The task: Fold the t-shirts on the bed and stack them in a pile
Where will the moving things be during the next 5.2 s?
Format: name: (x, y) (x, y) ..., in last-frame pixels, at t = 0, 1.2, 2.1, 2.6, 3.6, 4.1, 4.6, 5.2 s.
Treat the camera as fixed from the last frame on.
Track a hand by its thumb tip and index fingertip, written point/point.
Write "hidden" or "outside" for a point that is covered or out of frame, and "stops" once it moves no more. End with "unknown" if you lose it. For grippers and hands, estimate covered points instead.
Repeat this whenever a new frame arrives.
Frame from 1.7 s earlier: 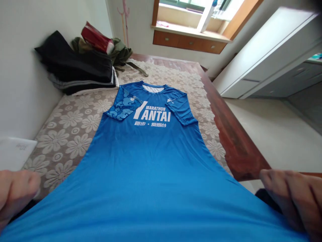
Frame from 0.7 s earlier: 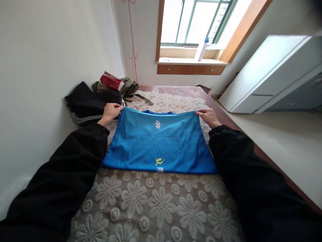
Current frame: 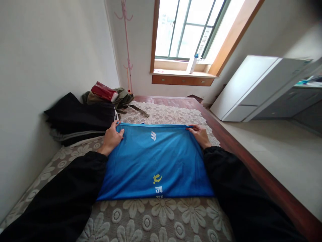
blue marathon t-shirt: (156, 160) (155, 160) (152, 161) (152, 160) (153, 175) (155, 193) (156, 217) (156, 182)
left hand: (123, 130)/(120, 120) (130, 140)/(130, 132) (88, 204)/(90, 193) (89, 200)/(91, 193) (75, 230)/(77, 225) unknown
right hand: (187, 128)/(188, 127) (187, 136)/(187, 131) (221, 198)/(217, 192) (222, 197)/(219, 194) (241, 213)/(238, 212) outside outside (217, 165)/(218, 163)

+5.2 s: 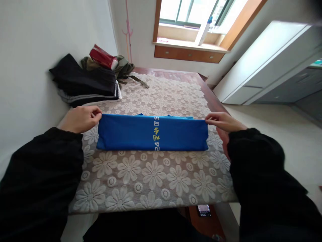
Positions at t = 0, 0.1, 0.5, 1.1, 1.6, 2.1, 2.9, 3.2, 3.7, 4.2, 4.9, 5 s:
left hand: (100, 116)/(101, 116) (105, 115)/(105, 116) (108, 115)/(109, 115) (110, 115)/(109, 112) (110, 114)/(108, 116) (111, 115)/(108, 115) (148, 138)/(149, 118) (147, 142)/(147, 119) (149, 146)/(149, 120) stops
right hand: (202, 122)/(205, 124) (196, 120)/(199, 122) (195, 120)/(195, 122) (194, 117)/(194, 118) (192, 118)/(191, 117) (192, 118)/(192, 117) (158, 138)/(153, 116) (154, 142)/(149, 120) (153, 147)/(147, 122) stops

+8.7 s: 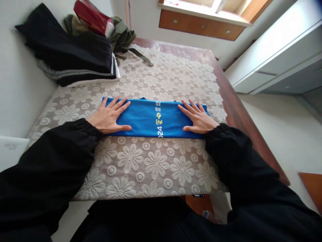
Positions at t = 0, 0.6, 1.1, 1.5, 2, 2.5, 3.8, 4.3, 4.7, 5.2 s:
blue marathon t-shirt: (155, 119) (154, 118) (154, 118) (154, 118) (154, 118) (149, 116) hidden hidden (139, 116) (172, 122)
left hand: (132, 126)/(130, 102) (130, 124)/(129, 102) (130, 124)/(129, 102) (130, 124)/(129, 101) (126, 114)/(125, 98) (100, 99)/(99, 98) unknown

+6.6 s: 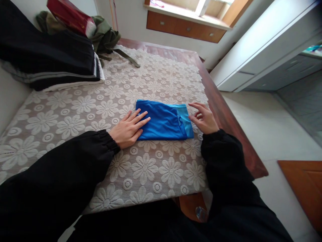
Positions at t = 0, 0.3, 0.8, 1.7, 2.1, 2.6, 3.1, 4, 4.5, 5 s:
blue marathon t-shirt: (164, 121) (160, 121) (161, 121) (162, 121) (163, 121) (164, 121) (163, 121) (191, 93) (198, 94) (198, 90)
right hand: (187, 118)/(186, 105) (169, 123)/(162, 111) (177, 111)/(177, 100) (178, 120)/(183, 114) (181, 121)/(185, 101) (179, 119)/(184, 99) (178, 123)/(173, 112) (203, 93)/(199, 87) (211, 96)/(207, 88) (188, 88)/(194, 83)

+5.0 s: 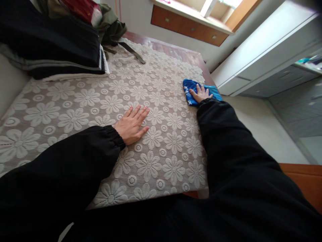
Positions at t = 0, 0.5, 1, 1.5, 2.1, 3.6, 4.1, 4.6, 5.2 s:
left hand: (148, 127)/(149, 111) (148, 128)/(149, 114) (148, 128)/(149, 114) (148, 128)/(150, 114) (148, 128)/(149, 114) (148, 126)/(149, 115) (91, 67)/(76, 43) (87, 64)/(76, 51) (82, 50)/(74, 53)
right hand: (192, 89)/(197, 85) (190, 89)/(197, 85) (180, 91)/(182, 82) (176, 88)/(180, 82) (175, 88)/(181, 81) (175, 91)/(179, 84) stops

